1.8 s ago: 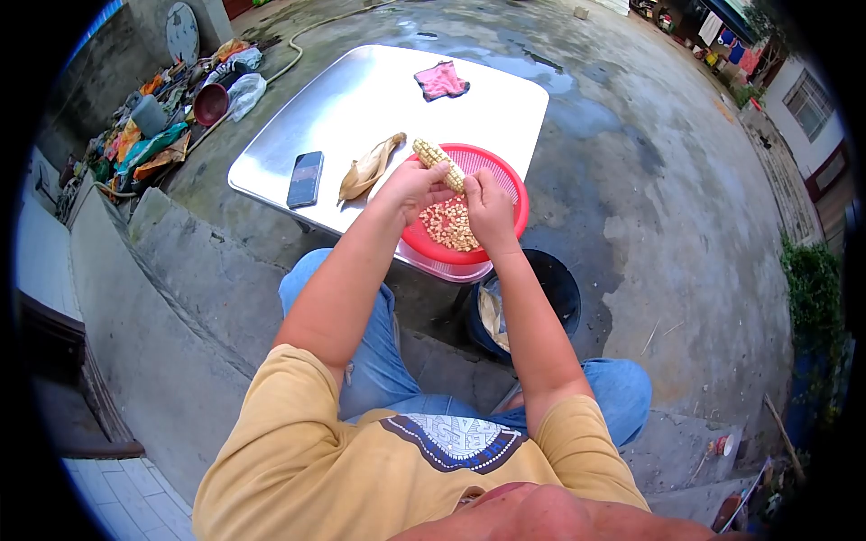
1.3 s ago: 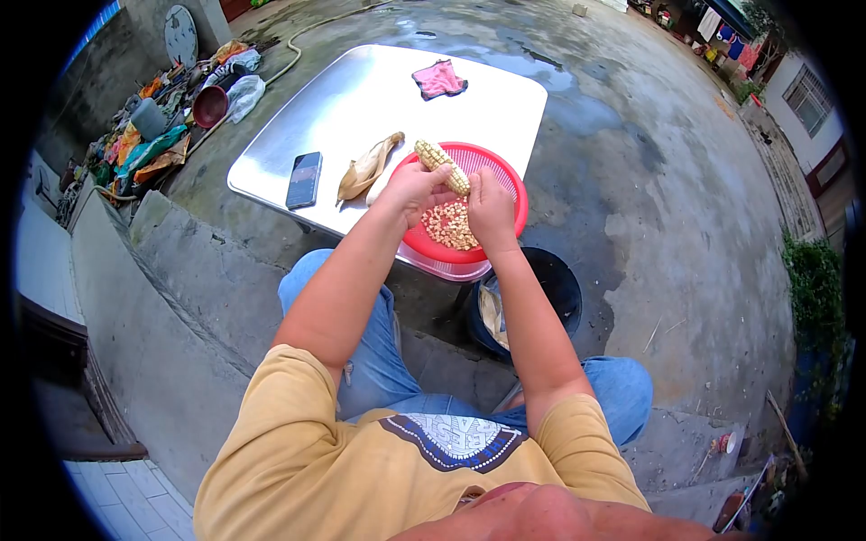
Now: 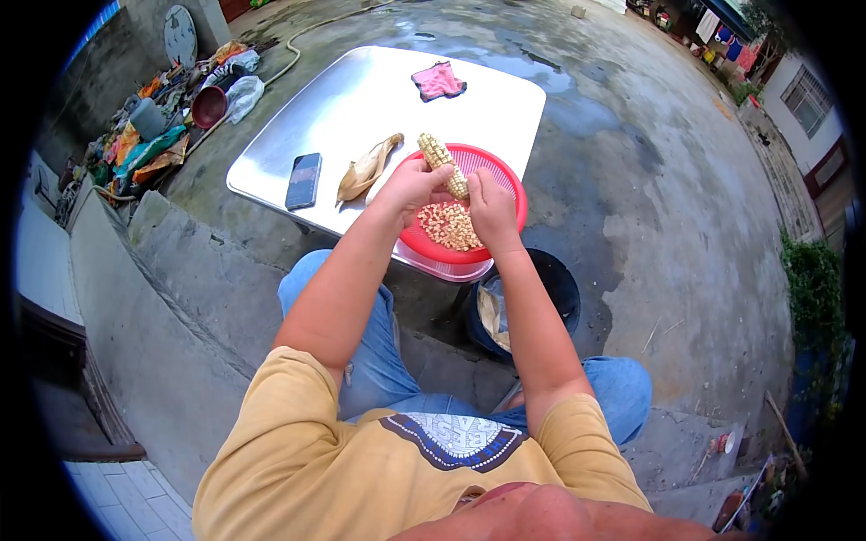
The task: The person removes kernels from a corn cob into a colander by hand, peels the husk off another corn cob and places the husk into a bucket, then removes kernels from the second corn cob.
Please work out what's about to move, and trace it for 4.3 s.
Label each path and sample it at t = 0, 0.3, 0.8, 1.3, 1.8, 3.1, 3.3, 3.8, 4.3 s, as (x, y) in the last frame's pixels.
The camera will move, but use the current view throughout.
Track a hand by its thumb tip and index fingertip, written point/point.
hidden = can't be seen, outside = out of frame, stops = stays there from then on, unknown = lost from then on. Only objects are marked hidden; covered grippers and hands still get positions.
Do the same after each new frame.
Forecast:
peeled corn cob: (444, 166) (449, 168) (459, 172) (462, 179) (463, 183) (464, 195) (465, 202) stops
left hand: (453, 165)/(457, 169) (458, 171)/(460, 171) (464, 175)/(466, 173) (471, 185)/(470, 182) (470, 190)/(470, 187) (473, 196)/(471, 195) (471, 202)/(470, 200) (469, 211)/(471, 201) (460, 214)/(459, 198)

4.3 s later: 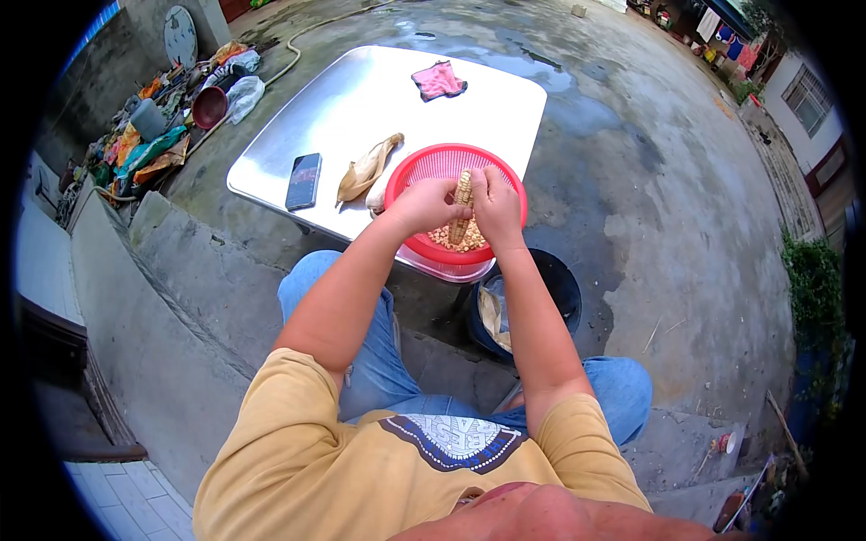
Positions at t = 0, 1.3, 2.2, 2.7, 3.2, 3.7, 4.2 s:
peeled corn cob: (461, 206) (465, 194) (462, 183) (457, 180) (452, 171) (450, 174) (442, 167)
left hand: (460, 214)/(459, 198) (474, 190)/(464, 193) (462, 179)/(459, 182) (458, 176)/(456, 179) (455, 167)/(456, 170) (459, 174)/(457, 174) (449, 163)/(451, 167)

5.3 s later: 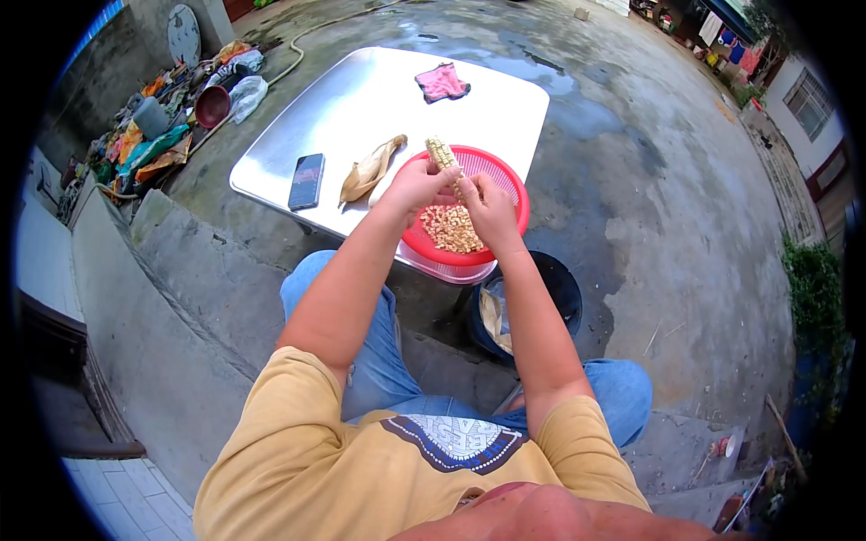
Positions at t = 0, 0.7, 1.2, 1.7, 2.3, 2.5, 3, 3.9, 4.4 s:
peeled corn cob: (447, 168) (454, 171) (458, 174) (463, 179) (470, 191) (470, 194) (472, 200) (470, 204) (469, 208)
left hand: (458, 167)/(459, 171) (460, 168)/(460, 172) (461, 172)/(459, 172) (465, 178)/(463, 177) (472, 190)/(468, 191) (475, 190)/(472, 190) (476, 199)/(473, 197) (473, 211)/(468, 198) (473, 213)/(470, 195)
right hand: (467, 180)/(469, 190) (472, 176)/(470, 184) (474, 175)/(472, 182) (475, 176)/(476, 185) (481, 171)/(478, 183) (479, 172)/(479, 183) (482, 172)/(478, 183) stops

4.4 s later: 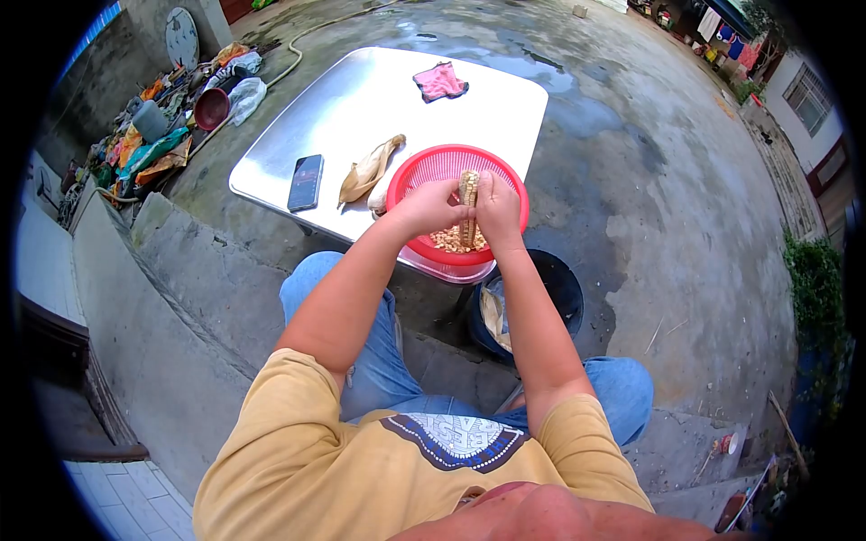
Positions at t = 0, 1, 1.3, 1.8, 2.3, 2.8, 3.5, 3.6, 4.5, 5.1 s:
peeled corn cob: (468, 207) (465, 198) (466, 199) (462, 190) (457, 187) (453, 182) (451, 172) stops
left hand: (471, 212)/(469, 194) (470, 196)/(466, 195) (465, 189)/(468, 191) (460, 182)/(466, 183) (456, 175)/(462, 179) (450, 170)/(457, 176) stops

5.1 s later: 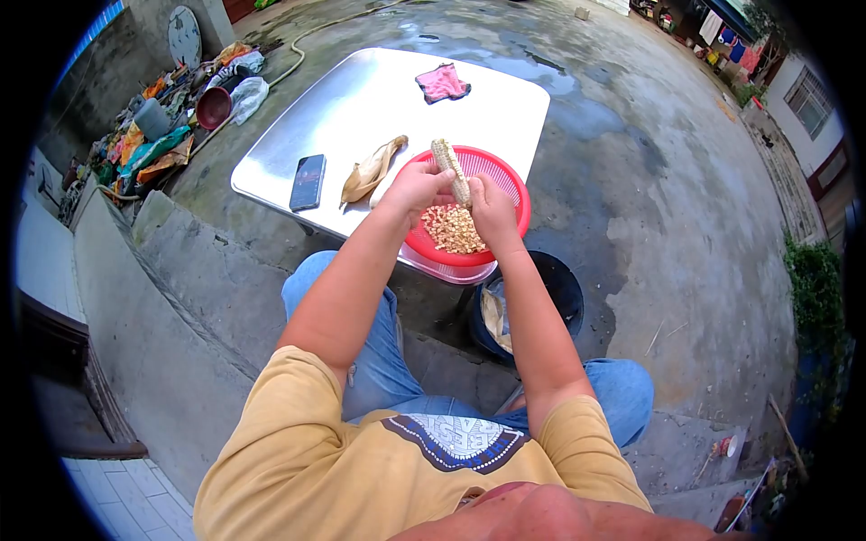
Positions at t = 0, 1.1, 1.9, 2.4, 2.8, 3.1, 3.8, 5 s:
peeled corn cob: (452, 172) (444, 163) (466, 184) (468, 193) (465, 194) (463, 194) (516, 181) (554, 330)
corn ear with tan husk: (371, 172) (371, 172) (371, 172) (371, 172) (371, 172) (371, 172) (371, 172) (374, 108)
left hand: (454, 170)/(457, 173) (442, 159)/(447, 159) (467, 187)/(464, 177) (464, 201)/(466, 186) (459, 202)/(460, 188) (459, 203)/(459, 189) (424, 153)/(425, 143) (362, 119)/(371, 122)
right hand: (475, 178)/(471, 188) (471, 183)/(466, 186) (477, 174)/(476, 182) (478, 174)/(480, 179) (479, 174)/(480, 181) (485, 172)/(482, 180) (520, 163)/(533, 148) (640, 207)/(637, 200)

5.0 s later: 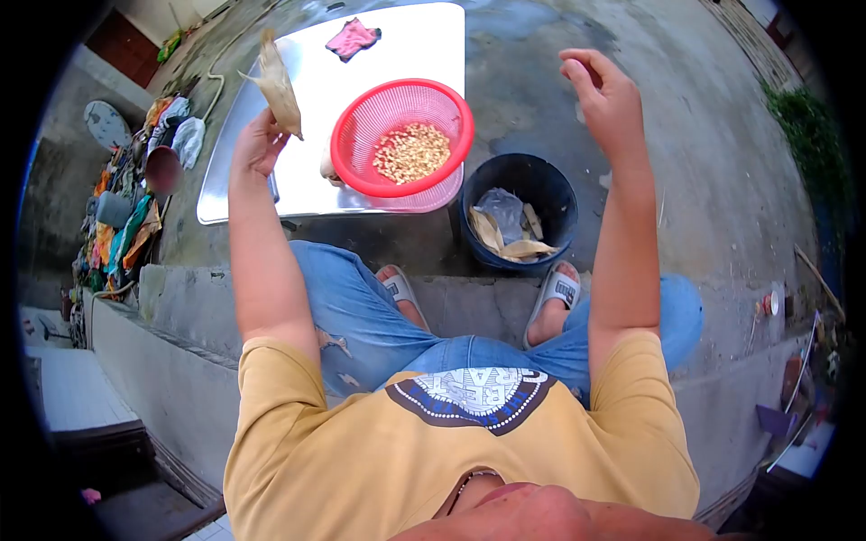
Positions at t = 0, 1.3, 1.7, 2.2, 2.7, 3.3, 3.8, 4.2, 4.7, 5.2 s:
corn ear with tan husk: (277, 89) (541, 193) (538, 198) (533, 213) (557, 204) (575, 199) (561, 192) (535, 191) (541, 195) (557, 195)
left hand: (275, 104)/(285, 103) (521, 176)/(517, 172) (518, 179)/(513, 179) (520, 186)/(512, 185) (525, 187)/(518, 189) (537, 197)/(536, 205) (515, 200)/(520, 184) (513, 181)/(511, 171) (518, 178)/(515, 177) (498, 174)/(499, 173)
right hand: (571, 63)/(566, 58) (531, 178)/(532, 177) (527, 183)/(530, 183) (521, 187)/(521, 190) (540, 182)/(536, 178) (593, 184)/(589, 179) (577, 168)/(577, 165) (529, 172)/(529, 167) (543, 176)/(543, 173) (583, 179)/(592, 175)

